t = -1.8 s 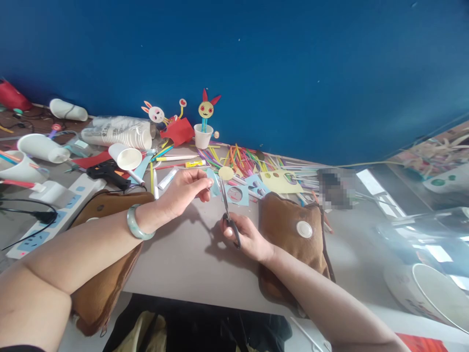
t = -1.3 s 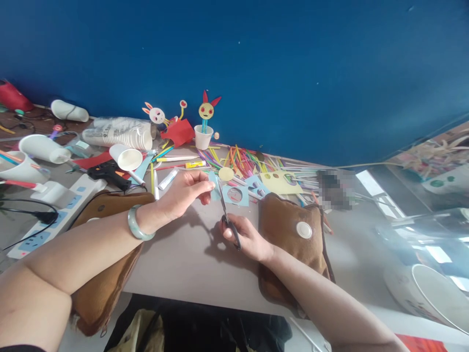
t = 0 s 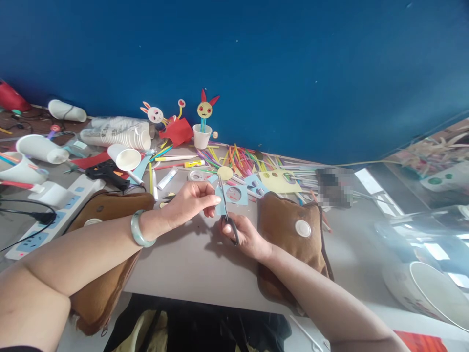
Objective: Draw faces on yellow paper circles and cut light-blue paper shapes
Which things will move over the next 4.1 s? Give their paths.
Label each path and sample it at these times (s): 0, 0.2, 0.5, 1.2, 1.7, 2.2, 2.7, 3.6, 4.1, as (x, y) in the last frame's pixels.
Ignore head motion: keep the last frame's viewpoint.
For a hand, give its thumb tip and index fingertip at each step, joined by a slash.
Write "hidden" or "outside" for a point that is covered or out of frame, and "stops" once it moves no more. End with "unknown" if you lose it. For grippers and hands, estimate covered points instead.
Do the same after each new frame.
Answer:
black-handled scissors: (226, 213) (230, 210) (243, 206) (241, 205) (249, 203) (240, 208) (240, 208) (239, 203) (240, 203)
small light-blue paper shape: (220, 198) (221, 199) (222, 201) (224, 204) (228, 206) (225, 224) (228, 221) (224, 206) (224, 206)
left hand: (222, 198)/(215, 203) (222, 198)/(215, 203) (225, 199)/(217, 206) (225, 204)/(220, 211) (225, 215)/(233, 204) (228, 222)/(231, 222) (229, 220)/(227, 222) (225, 209)/(219, 210) (226, 207)/(218, 210)
right hand: (222, 224)/(226, 232) (222, 219)/(229, 229) (225, 216)/(229, 216) (225, 214)/(231, 218) (230, 215)/(235, 221) (230, 231)/(234, 229) (231, 228)/(231, 227) (224, 213)/(231, 220) (225, 212)/(231, 219)

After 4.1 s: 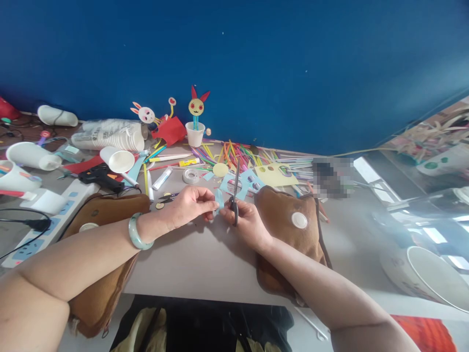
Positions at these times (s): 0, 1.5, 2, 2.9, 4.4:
black-handled scissors: (234, 198) (218, 212) (219, 211) (219, 210) (232, 199)
small light-blue paper shape: (219, 202) (209, 181) (208, 179) (207, 180) (221, 209)
left hand: (221, 204)/(213, 207) (209, 185)/(205, 189) (208, 184)/(205, 189) (208, 183)/(204, 189) (221, 212)/(216, 212)
right hand: (219, 208)/(227, 215) (212, 227)/(219, 232) (214, 223)/(222, 232) (215, 219)/(224, 235) (226, 206)/(221, 219)

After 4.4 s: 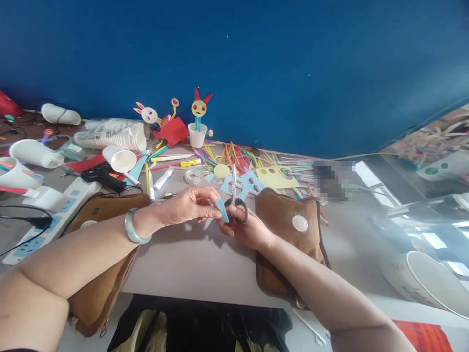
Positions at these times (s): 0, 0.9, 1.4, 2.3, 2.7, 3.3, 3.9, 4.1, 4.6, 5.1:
black-handled scissors: (234, 200) (241, 201) (237, 202) (237, 199) (239, 198) (241, 197) (243, 195) (245, 195) (244, 195) (238, 199)
small light-blue paper shape: (222, 210) (215, 203) (218, 201) (220, 206) (220, 204) (220, 204) (222, 204) (214, 197) (220, 207) (221, 208)
left hand: (223, 213)/(218, 213) (225, 211)/(216, 213) (224, 208)/(213, 214) (225, 216)/(221, 217) (223, 211)/(217, 214) (223, 212)/(217, 215) (217, 204)/(222, 202) (217, 204)/(220, 202) (223, 209)/(215, 214) (221, 205)/(215, 218)
right hand: (227, 207)/(222, 220) (222, 211)/(230, 217) (219, 212)/(227, 218) (222, 207)/(230, 215) (222, 208)/(230, 213) (224, 206)/(232, 213) (227, 203)/(234, 212) (228, 204)/(236, 213) (227, 204)/(234, 212) (223, 207)/(232, 214)

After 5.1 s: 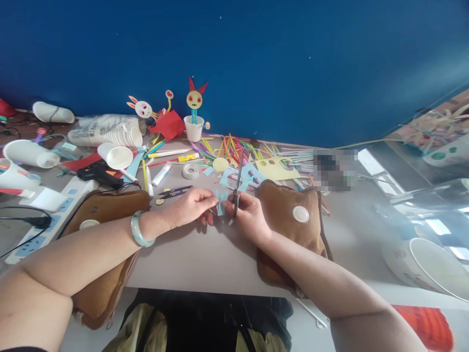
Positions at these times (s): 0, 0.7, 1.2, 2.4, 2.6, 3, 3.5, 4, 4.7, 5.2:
black-handled scissors: (237, 192) (229, 195) (230, 195) (239, 189) (234, 191) (220, 204) (228, 198) (242, 192) (242, 191) (237, 192)
small light-blue paper shape: (220, 201) (220, 207) (217, 208) (219, 202) (210, 181) (204, 174) (207, 177) (220, 205) (223, 212) (216, 192)
left hand: (220, 199)/(215, 212) (219, 204)/(216, 218) (216, 204)/(213, 218) (221, 205)/(213, 210) (215, 188)/(209, 194) (209, 177)/(204, 187) (212, 180)/(208, 190) (222, 209)/(213, 215) (222, 215)/(217, 216) (216, 195)/(211, 199)
right hand: (222, 200)/(231, 207) (221, 207)/(231, 211) (219, 207)/(230, 209) (225, 197)/(230, 205) (223, 200)/(226, 207) (210, 220)/(222, 222) (217, 210)/(225, 216) (224, 202)/(225, 203) (225, 202)/(232, 206) (225, 200)/(229, 206)

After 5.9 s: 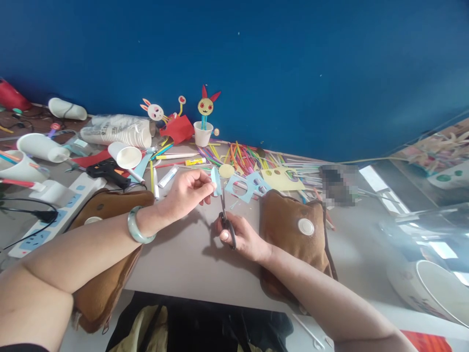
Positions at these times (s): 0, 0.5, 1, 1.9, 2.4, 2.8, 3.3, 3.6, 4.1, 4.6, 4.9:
black-handled scissors: (224, 214) (224, 213) (225, 213) (225, 213) (225, 212) (225, 213) (226, 212) (226, 213) (226, 212) (226, 213) (236, 206)
left hand: (216, 184)/(211, 190) (216, 188)/(213, 192) (217, 187)/(212, 192) (217, 186)/(212, 192) (218, 188)/(213, 193) (219, 190)/(213, 195) (219, 190)/(213, 195) (220, 192)/(214, 197) stops
right hand: (219, 232)/(223, 233) (218, 231)/(223, 234) (219, 230)/(223, 234) (219, 224)/(225, 234) (217, 224)/(225, 233) (218, 224)/(226, 232) (217, 221)/(226, 232) (218, 222)/(227, 232) (217, 221)/(228, 232) (218, 221)/(229, 233) (224, 215)/(231, 227)

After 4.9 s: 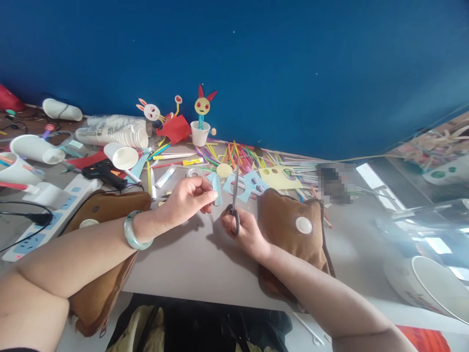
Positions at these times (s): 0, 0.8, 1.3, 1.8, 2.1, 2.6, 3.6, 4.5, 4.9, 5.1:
black-handled scissors: (234, 205) (241, 203) (242, 206) (239, 205) (246, 198) (240, 203) (223, 213) stops
small light-blue paper shape: (215, 188) (224, 201) (227, 214) (229, 216) (222, 200) (223, 203) (211, 177) stops
left hand: (217, 193)/(212, 199) (221, 208)/(215, 212) (224, 215)/(234, 215) (231, 220)/(224, 223) (224, 203)/(218, 209) (224, 206)/(218, 209) (212, 179)/(207, 186) (213, 185)/(208, 190) stops
right hand: (222, 214)/(229, 227) (223, 214)/(229, 218) (229, 225)/(236, 226) (230, 228)/(230, 225) (232, 208)/(229, 215) (222, 215)/(231, 220) (217, 231)/(223, 233) (217, 229)/(222, 234) (217, 226)/(224, 234) (217, 225)/(225, 234)

